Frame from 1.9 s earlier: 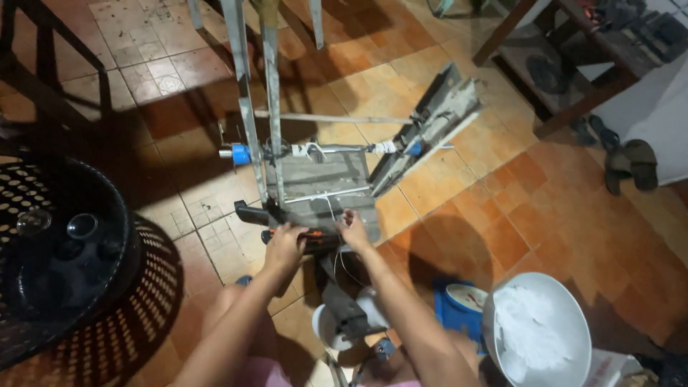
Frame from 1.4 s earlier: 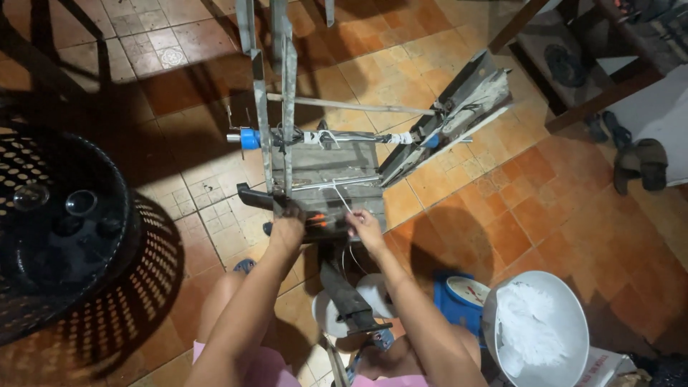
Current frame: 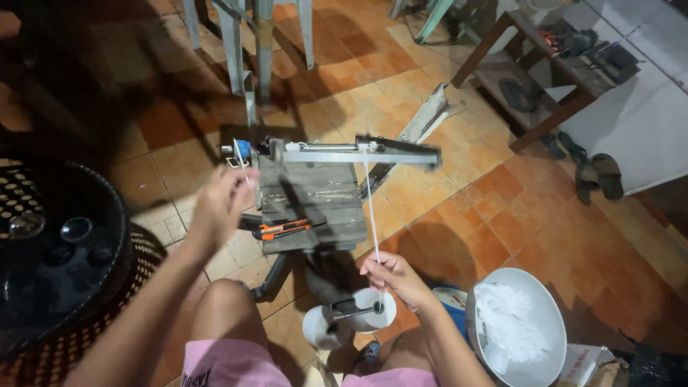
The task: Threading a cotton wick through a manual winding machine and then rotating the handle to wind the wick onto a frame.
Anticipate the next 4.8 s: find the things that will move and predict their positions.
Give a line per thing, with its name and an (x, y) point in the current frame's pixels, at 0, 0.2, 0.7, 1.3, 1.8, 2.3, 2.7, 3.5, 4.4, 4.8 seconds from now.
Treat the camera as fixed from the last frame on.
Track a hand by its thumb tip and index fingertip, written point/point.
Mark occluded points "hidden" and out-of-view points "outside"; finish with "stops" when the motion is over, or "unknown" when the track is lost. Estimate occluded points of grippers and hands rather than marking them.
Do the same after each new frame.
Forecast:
metal winding frame: (346, 153) (342, 134) (328, 153) (321, 154) (327, 151) (327, 162) (323, 155) (325, 159) (321, 149) (324, 157)
thin metal crank handle: (240, 163) (226, 123) (205, 130) (224, 176) (235, 178) (246, 174) (241, 160) (233, 182) (217, 109) (234, 182)
white cotton wick: (371, 204) (364, 160) (333, 166) (327, 179) (336, 188) (341, 182) (346, 172) (329, 172) (326, 142) (330, 165)
left hand: (247, 187)/(255, 177) (220, 104)/(226, 110) (208, 157)/(202, 131) (207, 178)/(196, 158) (246, 193)/(243, 187) (253, 196)/(260, 180) (248, 165)/(249, 164) (235, 201)/(238, 212) (192, 71)/(204, 99) (234, 206)/(240, 211)
right hand: (367, 261)/(363, 270) (364, 250)/(359, 265) (331, 237)/(327, 253) (340, 248)/(335, 262) (340, 266)/(336, 282) (340, 259)/(335, 274) (341, 250)/(341, 266) (343, 259)/(342, 274) stops

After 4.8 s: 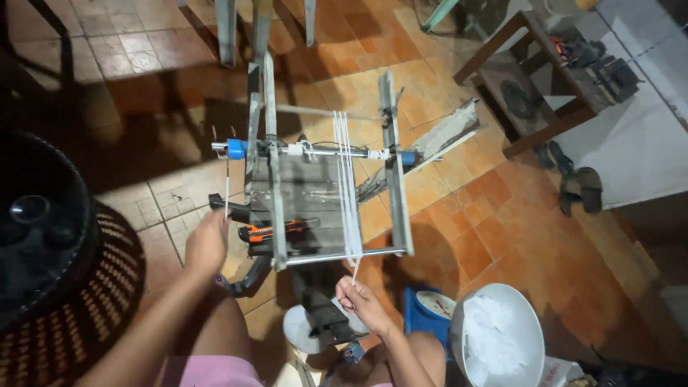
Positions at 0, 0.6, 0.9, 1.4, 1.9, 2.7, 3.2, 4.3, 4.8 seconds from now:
metal winding frame: (333, 167) (350, 136) (338, 134) (334, 141) (327, 157) (351, 179) (340, 178) (339, 171) (342, 132)
thin metal crank handle: (227, 188) (249, 146) (227, 137) (218, 126) (216, 192) (219, 144) (205, 94) (194, 89) (202, 144)
white cotton wick: (347, 188) (383, 153) (351, 131) (342, 135) (335, 173) (350, 190) (358, 195) (346, 192) (360, 128)
left hand: (226, 217)/(231, 221) (247, 122)/(246, 140) (235, 104)/(231, 108) (207, 126)/(218, 110) (208, 236)/(209, 218) (224, 124)/(219, 129) (194, 73)/(206, 62) (178, 35)/(177, 27) (184, 153)/(171, 156)
right hand: (343, 281)/(340, 298) (344, 278)/(343, 296) (343, 274)/(341, 292) (326, 275)/(325, 291) (324, 266)/(321, 284) (342, 269)/(333, 286) (350, 288)/(345, 308) (350, 274)/(345, 291) (350, 274)/(346, 289)

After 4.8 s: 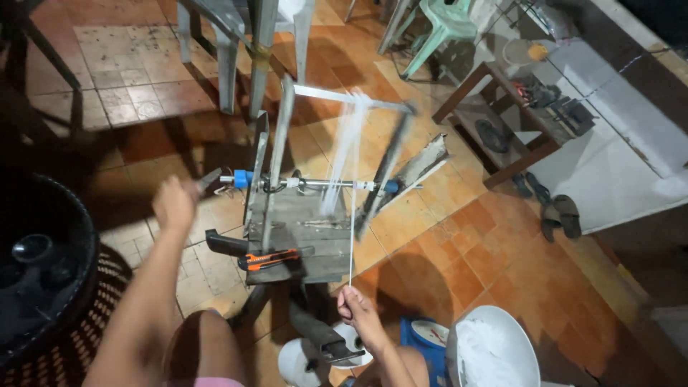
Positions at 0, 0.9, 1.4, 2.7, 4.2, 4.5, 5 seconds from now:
metal winding frame: (333, 167) (334, 206) (329, 193) (326, 180) (327, 185) (327, 185) (334, 191)
thin metal crank handle: (210, 180) (224, 141) (233, 212) (225, 208) (233, 157) (239, 227) (262, 215)
white cotton wick: (348, 161) (353, 217) (339, 193) (332, 172) (338, 212) (332, 189) (336, 187)
left hand: (194, 187)/(181, 190) (216, 99)/(219, 84) (236, 232)/(234, 250) (213, 232)/(218, 230) (235, 142)/(250, 132) (194, 131)/(204, 119) (266, 229)/(234, 200)

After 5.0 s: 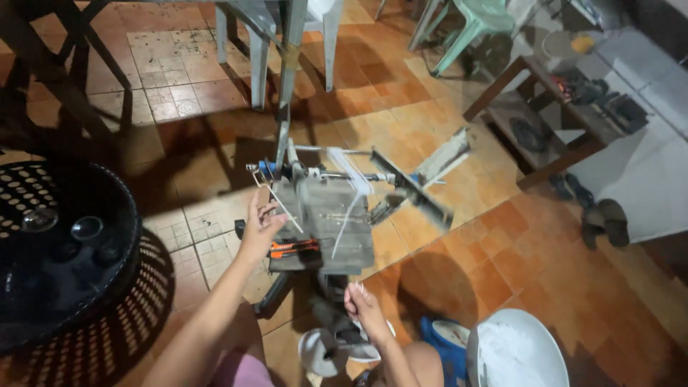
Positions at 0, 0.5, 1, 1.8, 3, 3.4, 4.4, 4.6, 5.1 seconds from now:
metal winding frame: (349, 183) (367, 192) (355, 183) (350, 190) (350, 186) (350, 170) (355, 190) (364, 148) (355, 159)
thin metal crank handle: (279, 204) (314, 212) (314, 212) (257, 122) (253, 120) (251, 193) (256, 124) (248, 159) (261, 165)
white cotton wick: (354, 181) (362, 209) (355, 186) (369, 201) (374, 196) (359, 175) (372, 201) (371, 149) (352, 189)
left hand: (285, 218)/(257, 191) (286, 222)/(296, 184) (307, 217)/(304, 212) (264, 111)/(271, 97) (244, 110)/(257, 90) (250, 223)/(249, 236) (251, 126)/(261, 112) (243, 163)/(246, 162) (260, 186)/(271, 199)
right hand: (350, 285)/(348, 302) (363, 303)/(357, 324) (358, 300)/(349, 309) (363, 289)/(359, 309) (358, 288)/(353, 303) (354, 282)/(352, 299) (351, 278)/(347, 297) stops

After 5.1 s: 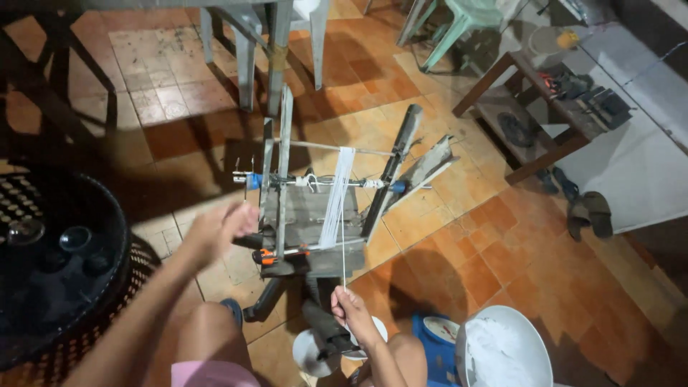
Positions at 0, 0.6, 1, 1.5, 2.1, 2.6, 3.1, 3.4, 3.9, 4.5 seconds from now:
metal winding frame: (335, 185) (335, 204) (332, 188) (334, 192) (322, 190) (350, 200) (330, 184) (332, 189) (358, 170) (335, 181)
thin metal crank handle: (244, 193) (232, 138) (250, 211) (252, 200) (228, 144) (240, 161) (235, 213) (221, 149) (232, 163) (239, 193)
white cotton wick: (338, 202) (349, 212) (338, 176) (337, 200) (331, 208) (356, 199) (333, 200) (335, 207) (369, 165) (337, 197)
left hand: (245, 208)/(257, 218) (218, 118)/(229, 102) (250, 234)/(254, 232) (268, 225)/(274, 220) (231, 108)/(234, 102) (229, 147)/(237, 140) (231, 244)/(240, 224) (217, 113)/(208, 117) (215, 163)/(216, 150) (221, 213)/(231, 198)
right hand: (337, 288)/(334, 306) (340, 290)/(337, 307) (336, 285)/(334, 301) (335, 269)/(325, 276) (323, 277)/(317, 294) (339, 277)/(332, 294) (341, 274)/(334, 293) (351, 280)/(345, 298) (357, 279)/(352, 295) (337, 285)/(334, 302)

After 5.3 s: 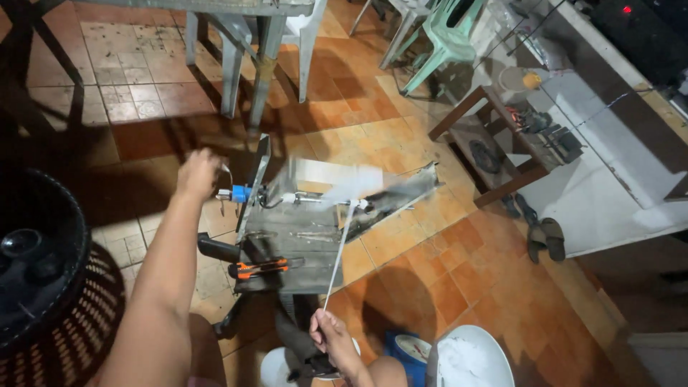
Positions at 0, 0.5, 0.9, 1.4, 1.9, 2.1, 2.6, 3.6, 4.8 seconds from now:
metal winding frame: (344, 188) (325, 205) (323, 215) (323, 191) (328, 205) (329, 208) (334, 177) (327, 217) (322, 217)
thin metal crank handle: (227, 174) (228, 219) (227, 147) (222, 206) (236, 187) (227, 146) (220, 193) (220, 143) (233, 157)
white cotton wick: (355, 188) (323, 221) (326, 230) (330, 178) (324, 222) (326, 225) (343, 177) (337, 228) (328, 231)
left hand: (210, 178)/(217, 167) (222, 239)/(218, 245) (224, 107)/(230, 106) (213, 227)/(214, 222) (230, 188)/(244, 197) (227, 120)/(226, 112) (215, 194)/(215, 178) (207, 137)/(219, 112) (228, 115)/(238, 95)

